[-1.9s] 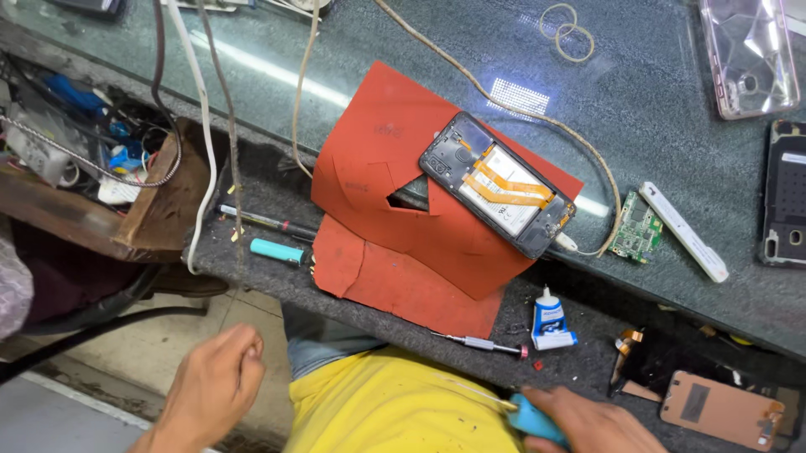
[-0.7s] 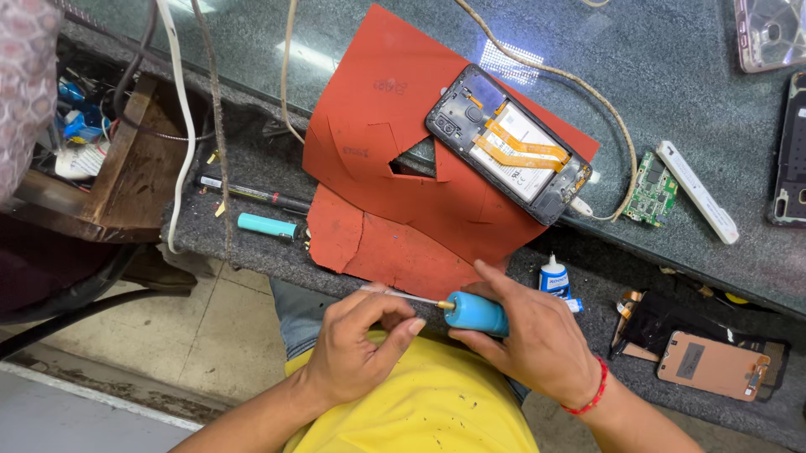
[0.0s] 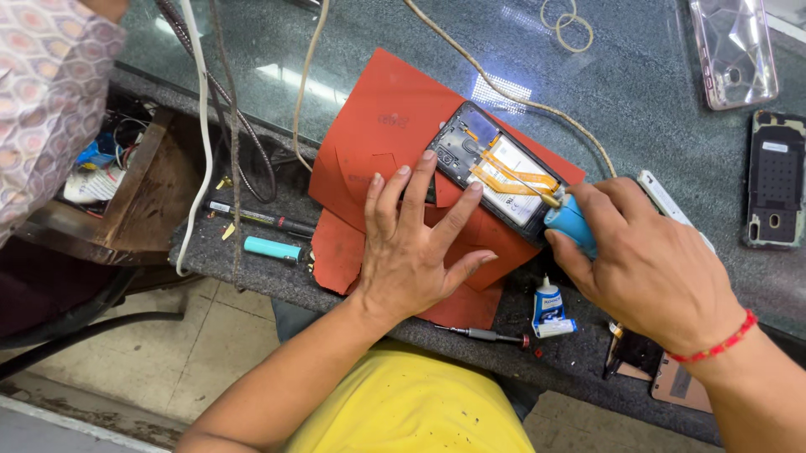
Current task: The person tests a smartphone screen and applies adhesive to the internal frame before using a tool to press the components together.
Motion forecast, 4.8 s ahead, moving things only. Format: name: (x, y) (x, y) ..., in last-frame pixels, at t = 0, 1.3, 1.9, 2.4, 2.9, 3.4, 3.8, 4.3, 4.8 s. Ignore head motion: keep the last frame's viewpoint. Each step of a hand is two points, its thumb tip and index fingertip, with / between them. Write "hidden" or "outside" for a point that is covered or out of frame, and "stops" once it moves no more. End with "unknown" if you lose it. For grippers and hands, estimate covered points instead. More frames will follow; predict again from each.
blue rotary tool with metal rod: (572, 224) (540, 195) (539, 196) (539, 195) (552, 179) stops
opened smartphone with exposed battery: (499, 172) (490, 164) (484, 162) (486, 161) (488, 167) stops
right hand: (555, 242)/(582, 194) (522, 213)/(553, 167) (522, 213)/(554, 168) (523, 212)/(557, 167) (531, 192)/(566, 148) (536, 198)/(569, 155) (535, 196)/(568, 151) stops

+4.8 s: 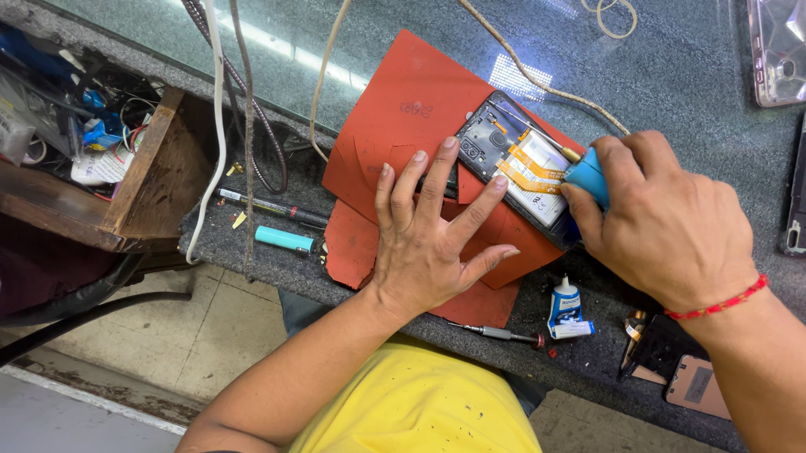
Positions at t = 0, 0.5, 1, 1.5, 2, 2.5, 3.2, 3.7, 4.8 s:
blue rotary tool with metal rod: (588, 176) (588, 177) (582, 166) (579, 164) (585, 166) (587, 166) (566, 149) (598, 176) (600, 182)
opened smartphone with exposed battery: (520, 165) (521, 165) (522, 167) (521, 168) (524, 167) (529, 177) stops
left hand: (514, 250)/(503, 181) (514, 249)/(504, 181) (515, 251)/(506, 182) (516, 252)/(508, 185) (516, 249)/(503, 182) (540, 243)/(534, 165) stops
right hand: (568, 192)/(606, 147) (567, 196)/(604, 148) (560, 184)/(600, 142) (558, 180)/(602, 141) (564, 185)/(602, 136) (568, 186)/(606, 137) (551, 169)/(587, 121) (575, 193)/(609, 144) (578, 202)/(613, 158)

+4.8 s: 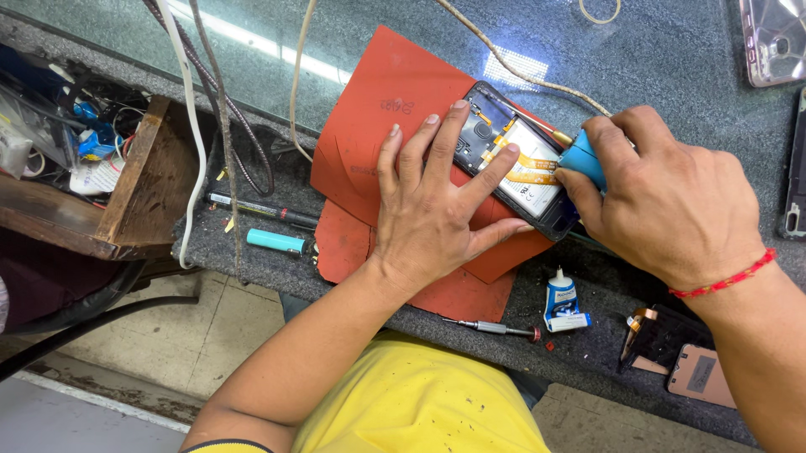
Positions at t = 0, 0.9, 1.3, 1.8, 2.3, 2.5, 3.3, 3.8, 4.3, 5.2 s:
blue rotary tool with metal rod: (583, 157) (585, 155) (640, 251) (569, 353) (665, 336) (650, 327) (643, 320) (656, 299) (655, 292) (650, 285)
opened smartphone with exposed battery: (516, 160) (519, 161) (526, 168) stops
left hand: (526, 225)/(516, 149) (524, 227)/(516, 151) (528, 242)/(508, 152) (471, 331)/(460, 322) (480, 283)/(487, 275) (540, 269)/(555, 245) (545, 247)/(562, 234) stops
right hand: (562, 179)/(596, 132) (563, 174)/(602, 123) (610, 271)/(633, 217) (562, 380)/(565, 322) (640, 340)/(664, 302) (626, 329)/(653, 293) (619, 325)/(649, 285) (636, 304)/(664, 269) (632, 297)/(665, 262) (628, 289)/(661, 254)

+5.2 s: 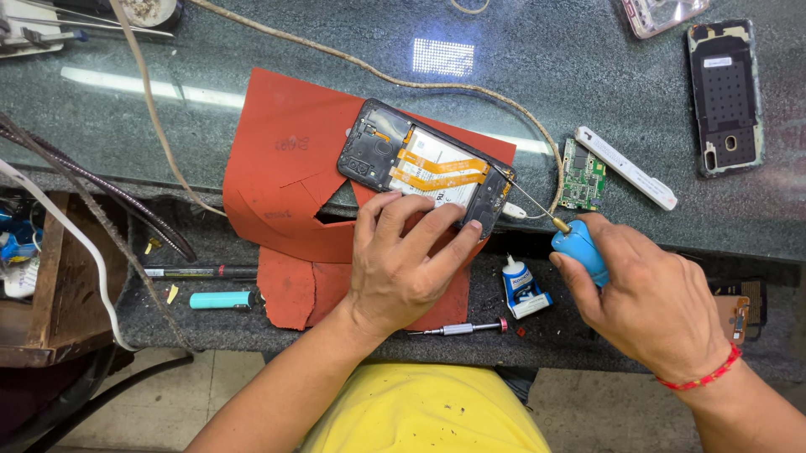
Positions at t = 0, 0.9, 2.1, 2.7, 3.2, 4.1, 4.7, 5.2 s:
blue rotary tool with metal rod: (581, 249) (579, 240) (582, 237) (579, 234) (585, 242) (576, 242) (569, 246) (564, 237)
left hand: (464, 241)/(474, 226) (467, 241)/(473, 225) (463, 241)/(472, 226) (463, 241)/(472, 226) (461, 241)/(469, 226) (462, 241)/(472, 224) (424, 221)/(406, 113) (428, 217)/(412, 115)
right hand: (561, 259)/(586, 214) (559, 247)/(587, 200) (561, 247)/(590, 204) (558, 244)/(588, 199) (565, 249)/(593, 203) (557, 250)/(584, 208) (543, 251)/(563, 221) (538, 244)/(559, 227)

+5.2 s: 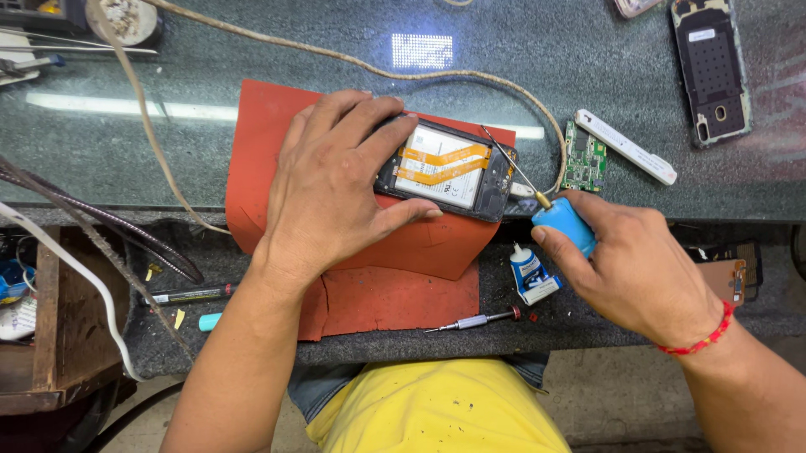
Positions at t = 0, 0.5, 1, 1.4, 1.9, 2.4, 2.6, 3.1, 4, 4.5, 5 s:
blue rotary tool with metal rod: (564, 226) (555, 219) (553, 222) (551, 232) (555, 225) (557, 221) (559, 218) (560, 214) stops
right hand: (541, 235)/(558, 216) (531, 227)/(556, 216) (529, 234)/(549, 213) (526, 242)/(542, 223) (529, 235)/(551, 223) (525, 229)/(557, 226) (526, 225)/(555, 223) (529, 222)/(553, 211) (543, 222)/(554, 216) (541, 219)/(557, 216) (542, 224)/(564, 218)

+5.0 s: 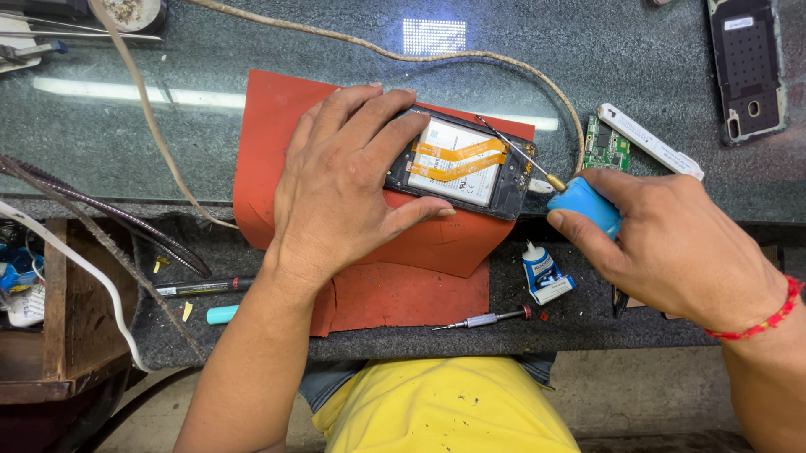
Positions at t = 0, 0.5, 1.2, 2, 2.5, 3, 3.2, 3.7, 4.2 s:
blue rotary tool with metal rod: (584, 206) (588, 213) (596, 220) (618, 238) (596, 220) (605, 227) (592, 213) (556, 203) (565, 205)
right hand: (563, 220)/(585, 214) (556, 225)/(583, 204) (564, 231)/(591, 209) (583, 245)/(603, 208) (571, 233)/(591, 197) (573, 238)/(597, 210) (565, 230)/(584, 184) (529, 225)/(554, 187) (542, 224)/(564, 200)

